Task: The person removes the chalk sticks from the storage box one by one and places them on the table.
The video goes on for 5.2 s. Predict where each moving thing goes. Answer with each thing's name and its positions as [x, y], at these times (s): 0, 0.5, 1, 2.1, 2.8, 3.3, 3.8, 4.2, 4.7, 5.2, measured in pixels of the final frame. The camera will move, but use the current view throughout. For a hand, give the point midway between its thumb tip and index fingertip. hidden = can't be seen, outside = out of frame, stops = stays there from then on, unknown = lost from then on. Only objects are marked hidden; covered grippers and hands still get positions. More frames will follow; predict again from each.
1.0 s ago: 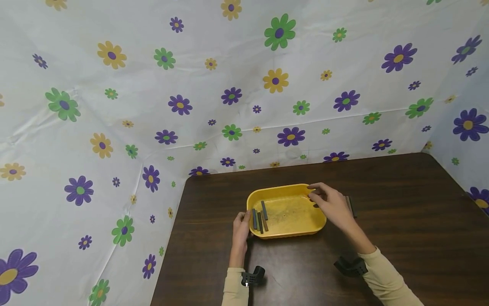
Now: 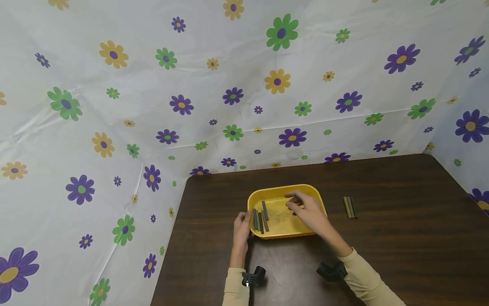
right hand: [287, 202] [276, 206] [270, 209] [264, 210] stops

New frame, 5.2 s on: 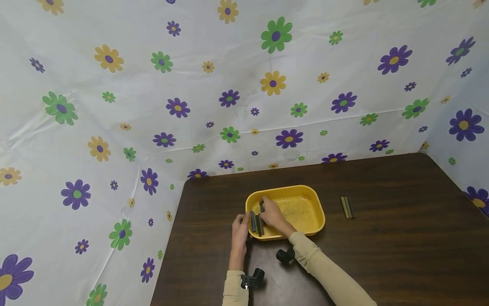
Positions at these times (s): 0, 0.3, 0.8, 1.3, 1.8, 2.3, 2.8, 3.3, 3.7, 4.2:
blue chalk stick: [262, 212] [263, 212] [274, 205] [286, 200] [299, 195] [313, 191] [329, 190] [344, 192] [351, 198] [358, 206]
right hand: [260, 210] [262, 210] [273, 201] [285, 194] [299, 189] [313, 184] [330, 184] [345, 186] [354, 192] [362, 202]

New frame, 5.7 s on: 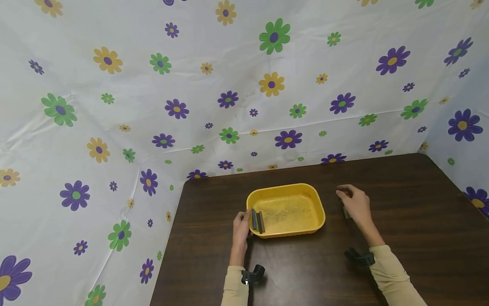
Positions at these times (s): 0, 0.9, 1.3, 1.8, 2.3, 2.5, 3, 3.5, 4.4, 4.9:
right hand: [340, 190] [308, 188] [296, 191] [281, 199] [272, 209] [268, 212] [264, 217] [259, 219] [255, 219] [257, 216]

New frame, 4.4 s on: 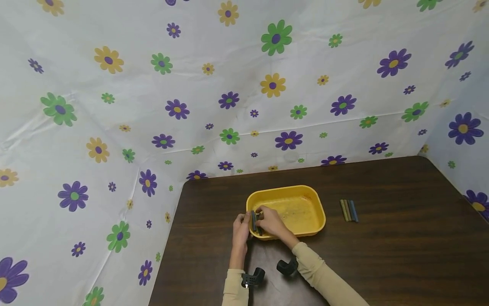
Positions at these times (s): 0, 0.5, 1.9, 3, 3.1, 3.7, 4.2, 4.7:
brown chalk stick: [261, 224] [261, 224] [261, 225] [263, 224] [265, 224] [269, 214] [274, 210] [281, 207]
right hand: [255, 220] [257, 218] [258, 220] [261, 219] [261, 219] [266, 210] [272, 205] [279, 201]

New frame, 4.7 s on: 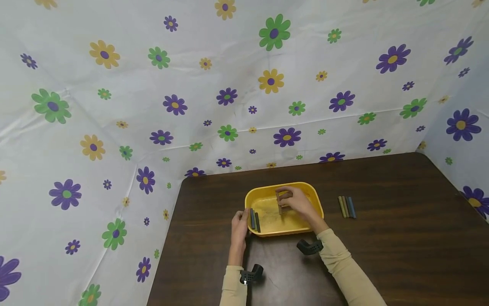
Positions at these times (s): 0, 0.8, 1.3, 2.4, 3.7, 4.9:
brown chalk stick: [280, 204] [297, 201] [312, 198] [343, 200] [357, 208] [356, 209]
right hand: [277, 198] [296, 195] [311, 191] [345, 192] [361, 205] [359, 194]

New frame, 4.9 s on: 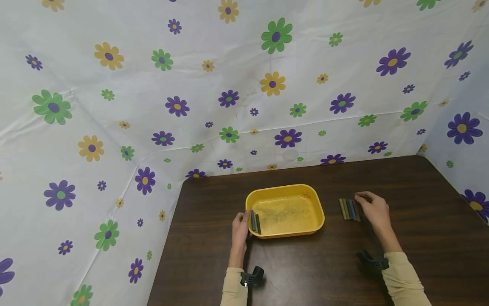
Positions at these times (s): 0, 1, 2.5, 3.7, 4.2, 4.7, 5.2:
right hand: [359, 196] [335, 192] [293, 205] [266, 216] [260, 219] [255, 218] [255, 219]

